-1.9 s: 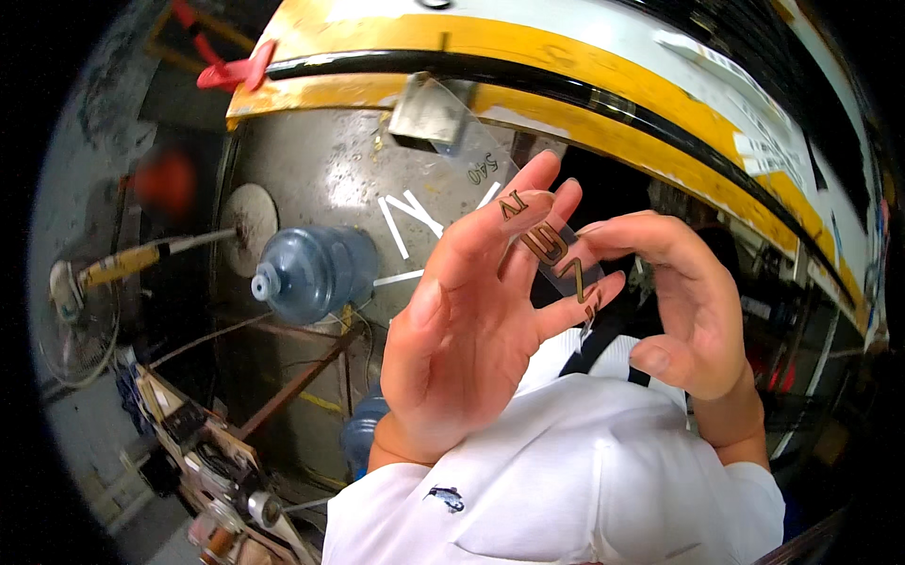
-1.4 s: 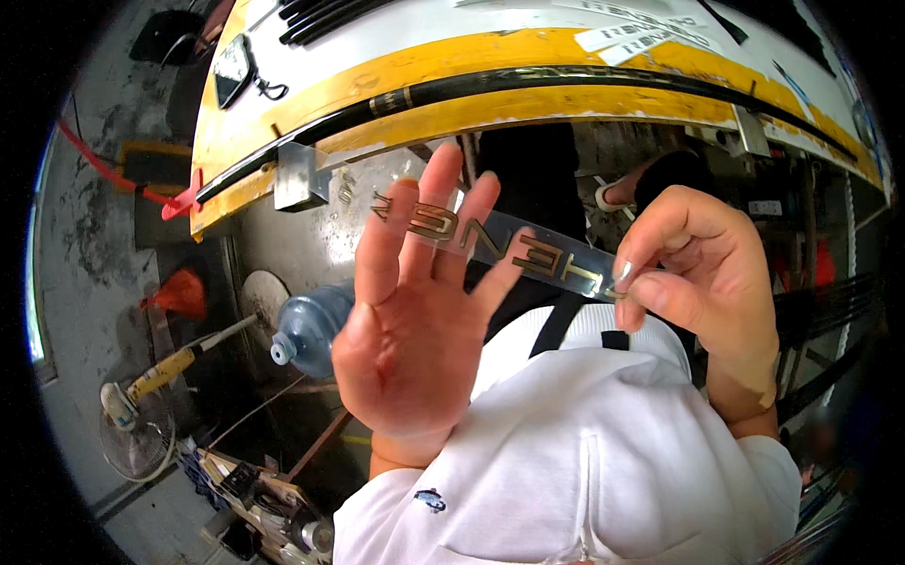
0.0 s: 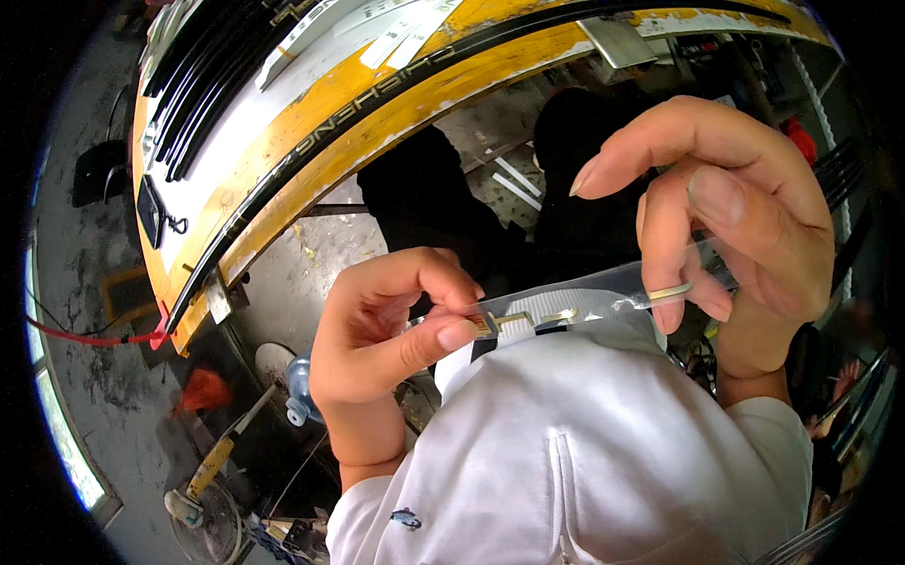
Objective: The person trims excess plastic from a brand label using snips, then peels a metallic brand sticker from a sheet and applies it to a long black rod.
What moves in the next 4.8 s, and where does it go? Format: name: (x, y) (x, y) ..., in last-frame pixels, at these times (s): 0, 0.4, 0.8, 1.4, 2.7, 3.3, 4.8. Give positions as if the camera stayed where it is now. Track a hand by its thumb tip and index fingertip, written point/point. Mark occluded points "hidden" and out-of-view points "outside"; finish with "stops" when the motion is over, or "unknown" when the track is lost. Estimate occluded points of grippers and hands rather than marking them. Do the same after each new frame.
clear transfer film with gold lettering: (580, 301) (568, 291) (561, 298) (573, 281) (552, 230) (515, 232) (441, 201)
left hand: (468, 342)/(466, 322) (427, 309)/(486, 289) (376, 309)/(469, 293) (362, 411)/(440, 227) (536, 262)/(525, 253) (505, 274)/(494, 260) (420, 232)/(413, 235)
right hand: (707, 170)/(610, 177) (730, 211)/(687, 155) (786, 206)/(743, 139) (733, 223)/(705, 177) (619, 209)/(584, 184) (560, 235)/(513, 161) (471, 162)/(485, 162)

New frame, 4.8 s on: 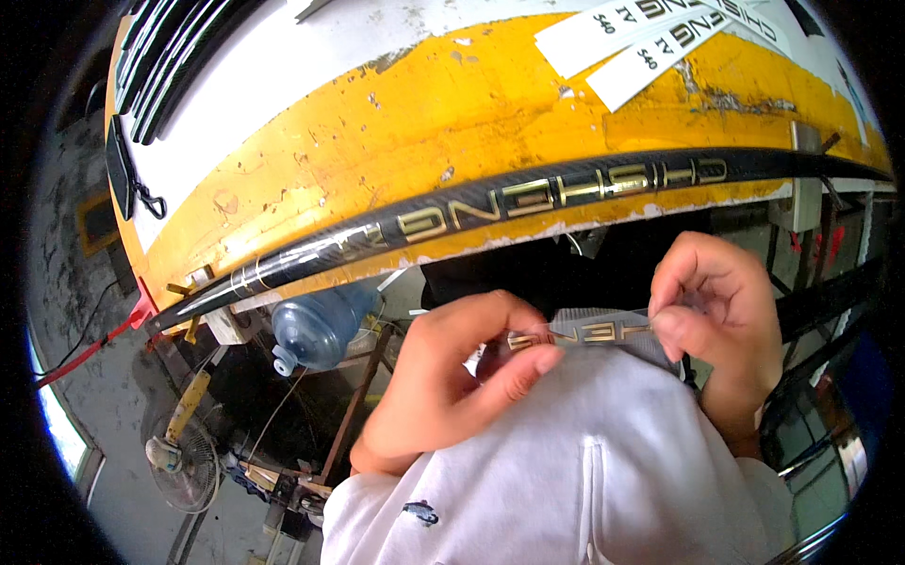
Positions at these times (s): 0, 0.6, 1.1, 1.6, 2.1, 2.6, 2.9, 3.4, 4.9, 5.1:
clear transfer film with gold lettering: (594, 333) (590, 417) (605, 427) (608, 406) (538, 373) (239, 387) hidden hidden hidden hidden
left hand: (553, 354)/(535, 342) (526, 422)/(523, 417) (574, 453)/(565, 377) (603, 430)/(595, 398) (493, 390)/(473, 388) (230, 376)/(218, 384) (183, 330)/(173, 337) (180, 323)/(157, 321) (203, 394)/(180, 372) (307, 384)/(303, 365)
right hand: (656, 321)/(662, 314) (676, 400)/(665, 395) (665, 446)/(665, 432) (639, 418)/(648, 407) (623, 361)/(609, 330) (519, 394)/(477, 352) (514, 414)/(479, 375) (505, 433)/(483, 394) (749, 36)/(756, 29) (780, 27)/(775, 12)

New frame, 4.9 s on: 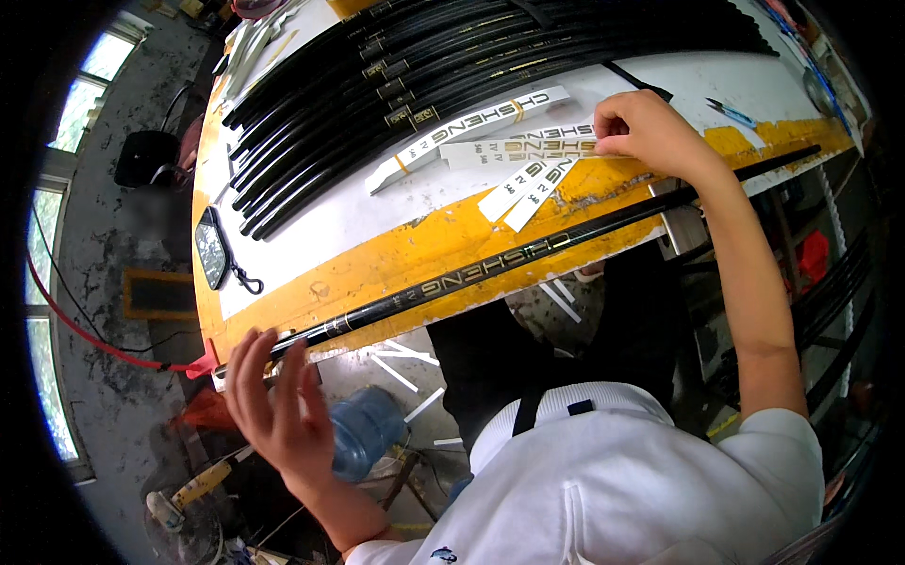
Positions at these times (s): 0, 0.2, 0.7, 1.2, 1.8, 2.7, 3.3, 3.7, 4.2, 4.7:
white CHISHENG label strip: (526, 147) (574, 131) (665, 256) (614, 235) (685, 243) (681, 265) (683, 278) (689, 284) (724, 256) (747, 159)
blue-handled snips: (731, 113) (731, 113) (731, 113) (719, 108) (777, 108) (701, 278) (703, 289) (708, 295) (737, 266) (754, 166)
left hand: (299, 368)/(295, 345) (375, 345)/(380, 324) (633, 305)/(607, 248) (654, 278)/(660, 271) (688, 266)/(696, 276) (670, 300)/(687, 295) (673, 314)/(689, 307) (680, 322)/(694, 314) (726, 267)/(718, 296) (752, 157)/(752, 196)
right hand: (605, 146)/(611, 137) (616, 126)/(615, 116) (735, 227)/(720, 208) (730, 113)/(723, 98) (773, 118)/(751, 112) (727, 274)/(668, 263) (725, 291)/(669, 271) (729, 300)/(678, 281) (759, 263)/(710, 263) (769, 168)/(738, 167)

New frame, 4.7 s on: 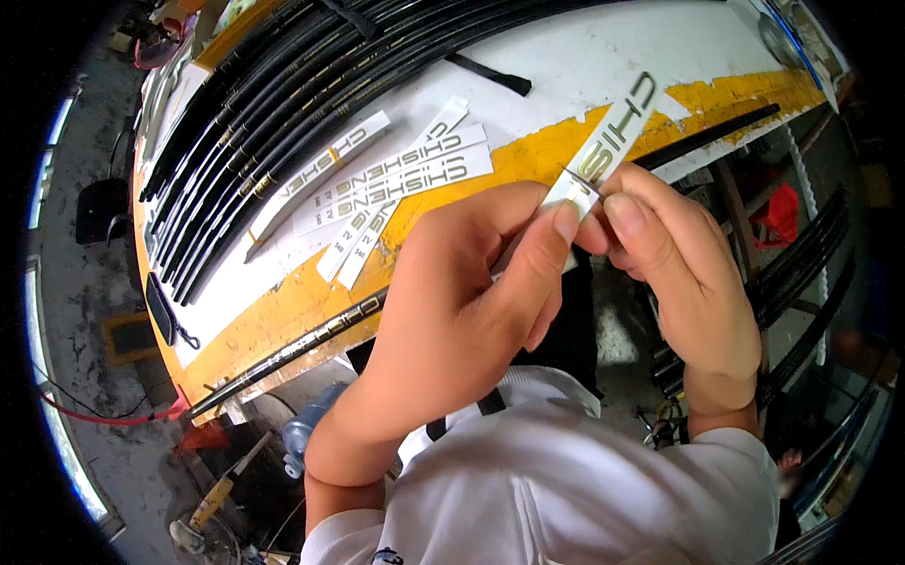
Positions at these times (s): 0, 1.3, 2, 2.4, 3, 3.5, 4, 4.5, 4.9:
white CHISHENG label strip: (563, 205) (584, 280) (576, 262) (586, 196) (471, 113) (462, 191) (260, 330) (157, 348) (183, 378)
blue-handled snips: (600, 198) (624, 275) (612, 252) (618, 180) (598, 80) (599, 51) (499, 180) (623, 102) (620, 52)
white label piece reading CHIS: (622, 124) (563, 90) (563, 90) (563, 90) (563, 90) (555, 80) (335, 273) hidden hidden
small gold letter H sticker: hidden (610, 236) (602, 215) (613, 154) (548, 72) stops
left hand: (571, 202)/(588, 250) (597, 282)/(613, 315) (592, 259)/(602, 307) (611, 181)/(614, 238) (514, 105)/(517, 117) (456, 133)/(495, 113) (213, 308)/(239, 274) (156, 352)/(163, 346) (148, 355)/(141, 345)
right hand: (620, 206)/(582, 194) (639, 288)/(601, 248) (623, 265)/(606, 256) (631, 198)/(611, 175) (598, 86)/(598, 69) (586, 78)/(594, 61) (420, 245)/(434, 223) (584, 119)/(588, 109) (616, 61)/(622, 50)

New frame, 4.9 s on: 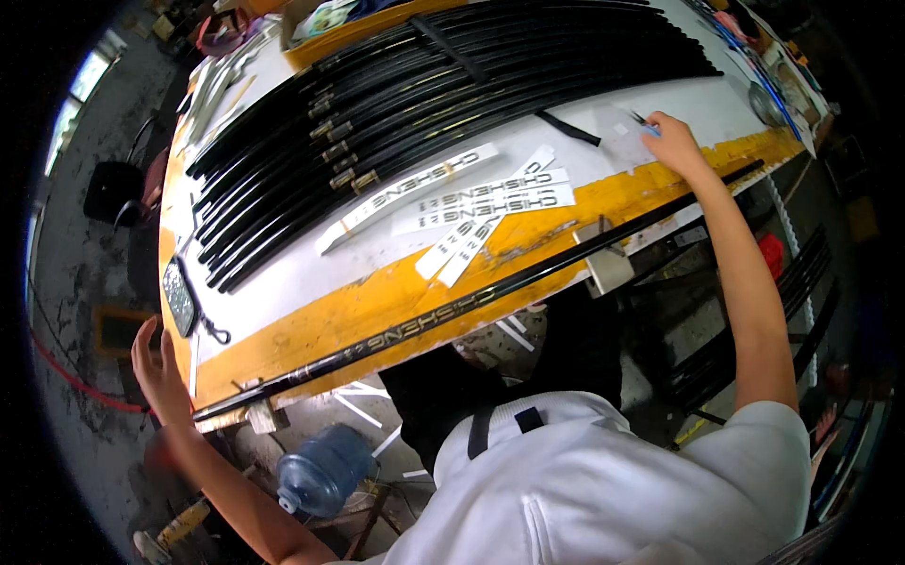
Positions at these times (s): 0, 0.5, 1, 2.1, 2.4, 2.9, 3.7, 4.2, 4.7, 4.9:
small gold letter H sticker: (622, 129) (630, 128) (644, 142) (535, 443) (529, 433) (532, 435) (533, 436) (528, 426) stops
left hand: (162, 334)/(154, 321) (302, 460)/(301, 424) (410, 502)/(395, 448) (545, 426)/(556, 410) (542, 420)/(557, 402) (551, 423)/(547, 392) (537, 429)/(535, 407) (529, 421)/(514, 397) (533, 418)/(524, 414) (533, 416)/(526, 411)
right hand: (648, 133)/(651, 125) (635, 138)/(629, 125) (627, 145)/(636, 139) (562, 411)/(551, 396) (568, 412)/(554, 400) (570, 411)/(563, 395) (557, 406)/(556, 407) (560, 392)/(556, 388) (562, 392)/(559, 388) (567, 384)/(563, 382)

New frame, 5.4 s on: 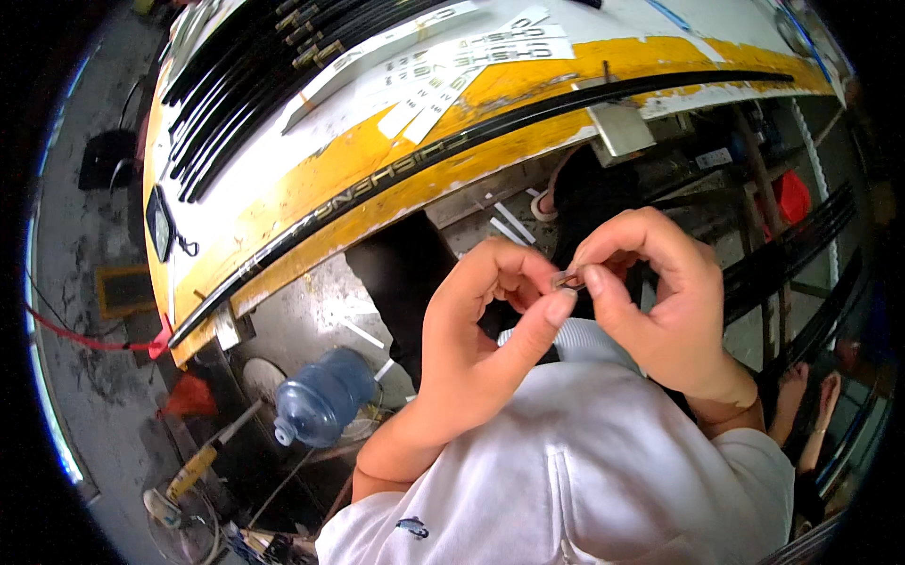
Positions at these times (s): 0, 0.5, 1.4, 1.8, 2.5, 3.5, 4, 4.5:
long black rod with gold logo: (436, 154) (436, 154) (436, 154) (436, 154) (436, 154) (485, 136) (777, 266) (750, 245)
small gold letter H sticker: (567, 280) (594, 294) hidden hidden hidden (739, 338) (728, 440) (731, 397)
left hand: (566, 300)/(548, 280) (583, 313)/(572, 297) (475, 264)/(467, 243) (529, 331)/(534, 309) unknown
right hand: (590, 267)/(598, 256) (615, 291)/(622, 281) (551, 247)/(559, 242) (682, 285)/(680, 276) (783, 313)/(780, 315) (753, 344)/(756, 342) (753, 438)/(756, 435) (742, 427)/(759, 381)

